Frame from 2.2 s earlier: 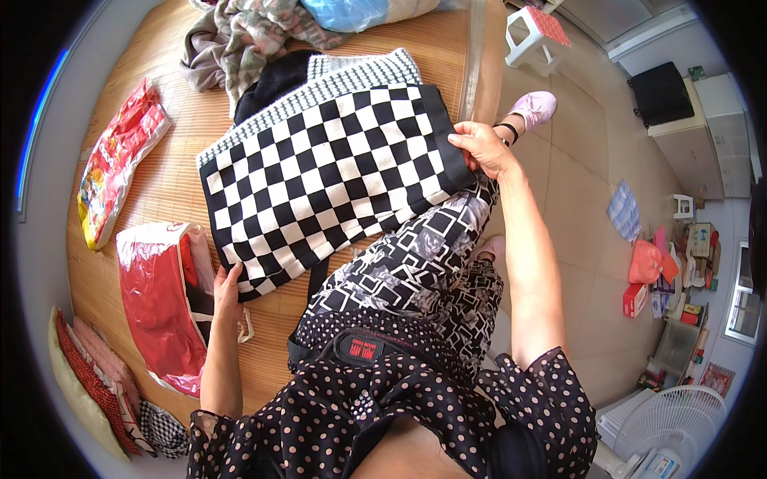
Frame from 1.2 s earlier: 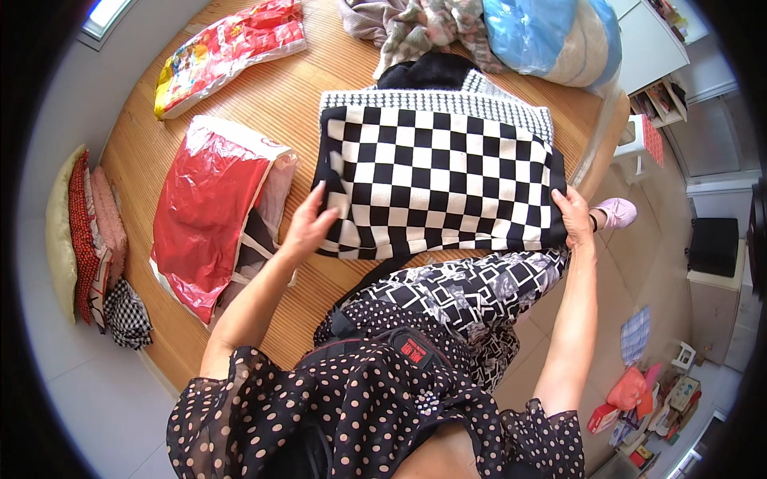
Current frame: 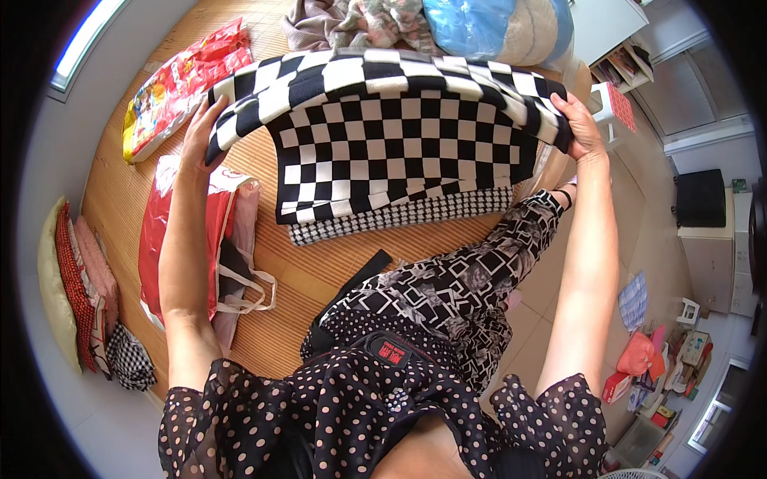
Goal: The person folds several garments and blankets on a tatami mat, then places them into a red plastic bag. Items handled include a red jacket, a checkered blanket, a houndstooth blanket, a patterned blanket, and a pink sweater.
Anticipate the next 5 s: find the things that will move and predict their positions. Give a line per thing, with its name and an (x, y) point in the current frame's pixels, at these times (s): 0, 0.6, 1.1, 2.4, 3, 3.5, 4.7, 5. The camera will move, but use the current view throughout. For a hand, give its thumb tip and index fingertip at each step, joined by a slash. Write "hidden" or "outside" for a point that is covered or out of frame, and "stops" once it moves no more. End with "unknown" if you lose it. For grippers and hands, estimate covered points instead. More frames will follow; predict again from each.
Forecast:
black and white checkered garment: (393, 102) (402, 153) (404, 152) (403, 178) (413, 172) (410, 170) (421, 180) (438, 198)
left hand: (225, 107)/(231, 99) (280, 176)/(282, 171) (284, 189)/(285, 181) (329, 206)/(327, 186) (344, 204)/(348, 191) (337, 206)/(339, 195) (391, 145)/(390, 135) (424, 183)/(432, 165)
right hand: (548, 95)/(538, 91) (518, 147)/(518, 146) (523, 145)/(523, 139) (488, 167)/(490, 155) (456, 177)/(471, 137) (424, 187)/(434, 161) (468, 182)/(465, 176) (457, 189)/(456, 181)

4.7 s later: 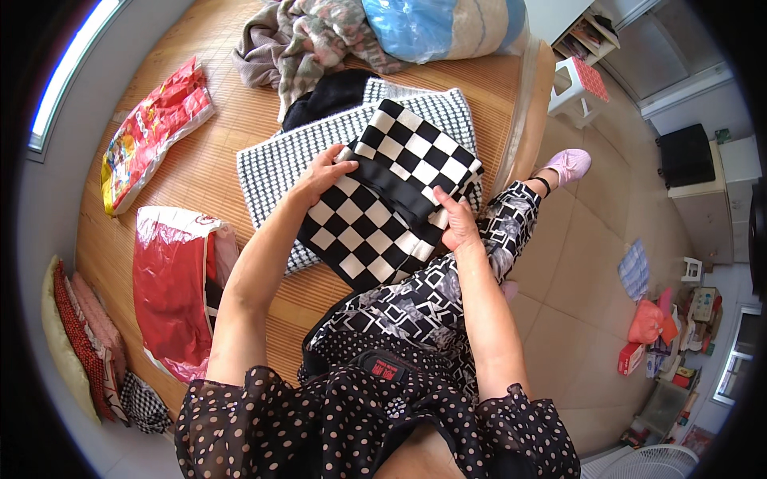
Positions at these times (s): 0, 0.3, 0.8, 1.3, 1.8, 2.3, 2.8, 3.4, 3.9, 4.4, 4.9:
black and white checkered garment: (389, 194) (407, 211) (405, 218) (418, 217) (427, 212) (439, 209) (460, 223) (264, 256) (247, 216) (240, 267) (265, 197)
red plastic bag with white handles: (182, 287) (182, 287) (182, 287) (185, 290) (165, 259) (263, 232) (258, 233) (236, 243) (232, 233) (245, 228) (256, 216)
left hand: (355, 163)/(353, 153) (391, 197)/(396, 178) (278, 253)/(267, 231) (243, 268)/(223, 248) (184, 222)/(190, 214) (314, 188)/(309, 167) (204, 222)/(216, 175) (198, 186)/(217, 153) (179, 185)/(196, 156) (217, 282)/(213, 264) (261, 140)/(262, 124)
right hand: (436, 189)/(434, 182) (425, 198)/(424, 189) (424, 198)/(428, 182) (439, 194)/(440, 182) (453, 191)/(449, 186) (469, 194)/(461, 183) (509, 201)/(482, 177) (247, 201)/(257, 184) (284, 190)/(283, 189) (240, 137)/(226, 142) (275, 107)/(270, 117)

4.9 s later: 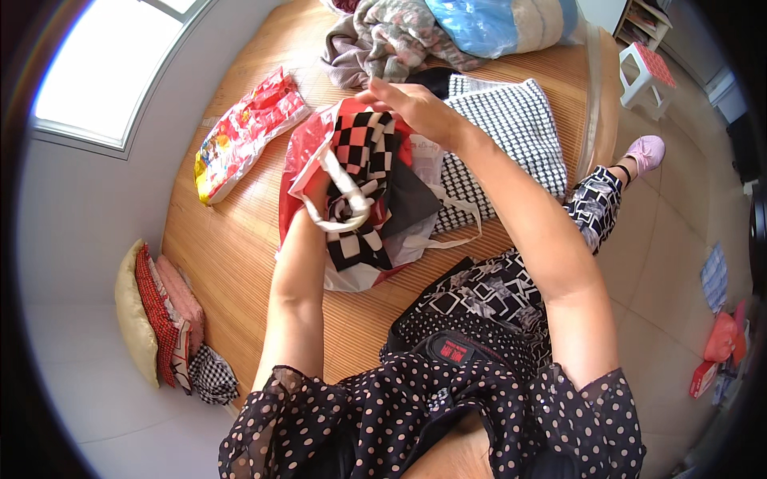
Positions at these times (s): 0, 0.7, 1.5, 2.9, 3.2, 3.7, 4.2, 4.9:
black and white checkered garment: (362, 180) (350, 212) (360, 241) (327, 241) (323, 230) (331, 236) (340, 216) (328, 213)
red plastic bag with white handles: (354, 192) (350, 191) (354, 199) (341, 202) (335, 195) (340, 195) (349, 194) (350, 201)
left hand: (357, 127)/(357, 115) (335, 192)/(330, 181) (358, 262)/(339, 231) (306, 212)/(300, 204) (284, 209)/(282, 202) (297, 210)/(294, 202) (318, 208)/(315, 199) (321, 206)/(318, 196)
right hand: (369, 89)/(364, 103) (377, 296)/(378, 277) (388, 319)/(378, 304) (398, 326)/(389, 307) (400, 323)/(392, 307) (403, 322)/(397, 306) (403, 318)/(397, 301) (405, 310)/(399, 292)

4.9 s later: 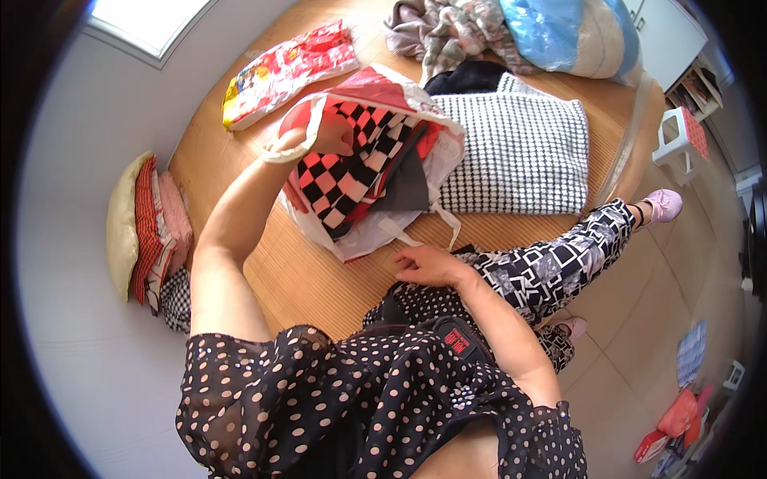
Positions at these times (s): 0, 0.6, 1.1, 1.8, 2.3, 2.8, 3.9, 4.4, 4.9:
black and white checkered garment: (351, 162) (356, 175) (351, 178) (347, 186) (347, 187) (375, 163) (294, 161) stops
houndstooth knit garment with black collar: (513, 152) (513, 152) (513, 152) (513, 152) (513, 152) (513, 152) (490, 163) (485, 158) (512, 183)
red plastic bag with white handles: (372, 162) (370, 153) (376, 152) (370, 151) (365, 150) (366, 160) (317, 137) stops
left hand: (346, 154)/(345, 144) (323, 193)/(332, 182) (329, 177)/(335, 179) (313, 195)/(314, 182) (306, 196)/(307, 199) (342, 209)/(346, 189) (391, 233)/(394, 206) (393, 211)/(379, 188) (420, 199)/(420, 203)
right hand: (399, 279)/(396, 261) (401, 278)/(399, 260) (401, 277)/(400, 260) (400, 277)/(400, 260) (400, 275)/(399, 257) (412, 243)/(406, 232) (579, 172)/(577, 174) (571, 179)/(571, 175) (606, 191)/(600, 194)

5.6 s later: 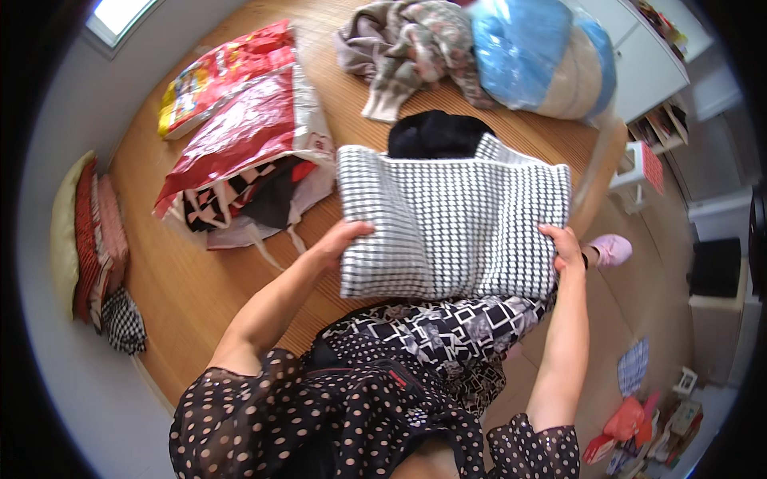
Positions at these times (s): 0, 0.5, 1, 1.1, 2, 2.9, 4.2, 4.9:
houndstooth knit garment with black collar: (453, 225) (456, 209) (457, 213) (456, 214) (462, 216) (457, 215) (452, 223) (452, 223)
red plastic bag with white handles: (249, 158) (249, 158) (249, 158) (250, 156) (259, 150) (282, 181) (275, 165) (276, 170)
left hand: (373, 227)/(383, 225) (471, 250)/(463, 238) (238, 218)/(215, 196) (235, 208)/(231, 195) (292, 192)/(291, 178) (319, 206)/(319, 207) (326, 213)/(322, 173) (305, 211)/(307, 174)
right hand: (539, 227)/(533, 218) (460, 218)/(489, 190) (474, 218)/(496, 195) (475, 218)/(497, 192) (476, 222)/(499, 203) (473, 221)/(496, 204) (354, 245)/(356, 248) (344, 261)/(346, 263)

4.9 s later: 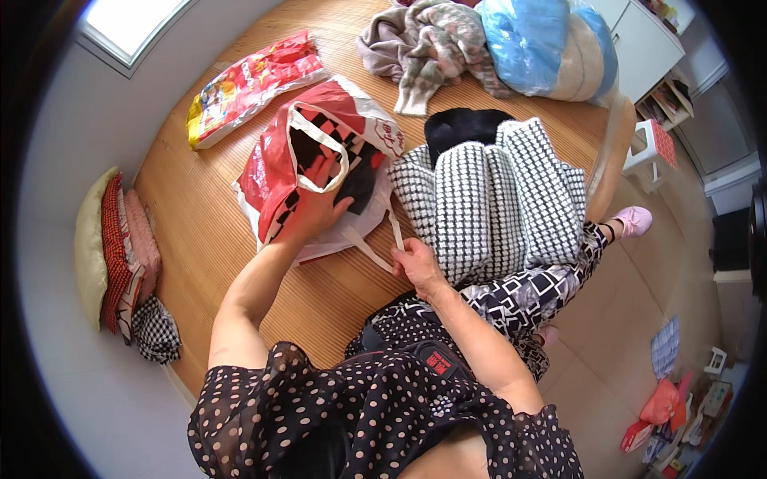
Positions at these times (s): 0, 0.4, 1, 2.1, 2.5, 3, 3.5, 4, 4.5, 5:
houndstooth knit garment with black collar: (491, 204) (491, 204) (491, 204) (491, 204) (491, 204) (491, 204) (488, 208) (482, 207) (489, 199) (466, 201)
red plastic bag with white handles: (318, 168) (327, 176) (322, 176) (320, 176) (307, 157) (289, 148) stops
left hand: (348, 205)/(349, 168) (311, 150)/(308, 110) (373, 238)/(371, 231) (376, 209)/(377, 178) (333, 176)/(342, 155) (367, 215)/(371, 196) (434, 233)/(411, 197) (405, 231)/(386, 220) (405, 220)/(404, 205) (366, 201)/(370, 200)
right hand: (390, 248)/(392, 251) (391, 254)/(391, 242) (387, 258)/(386, 243) (396, 282)/(394, 275) (398, 297)/(396, 284) (442, 255)/(441, 238) (559, 217)/(572, 211) (570, 199)/(564, 200) (568, 204)/(567, 196) (549, 216)/(552, 212)

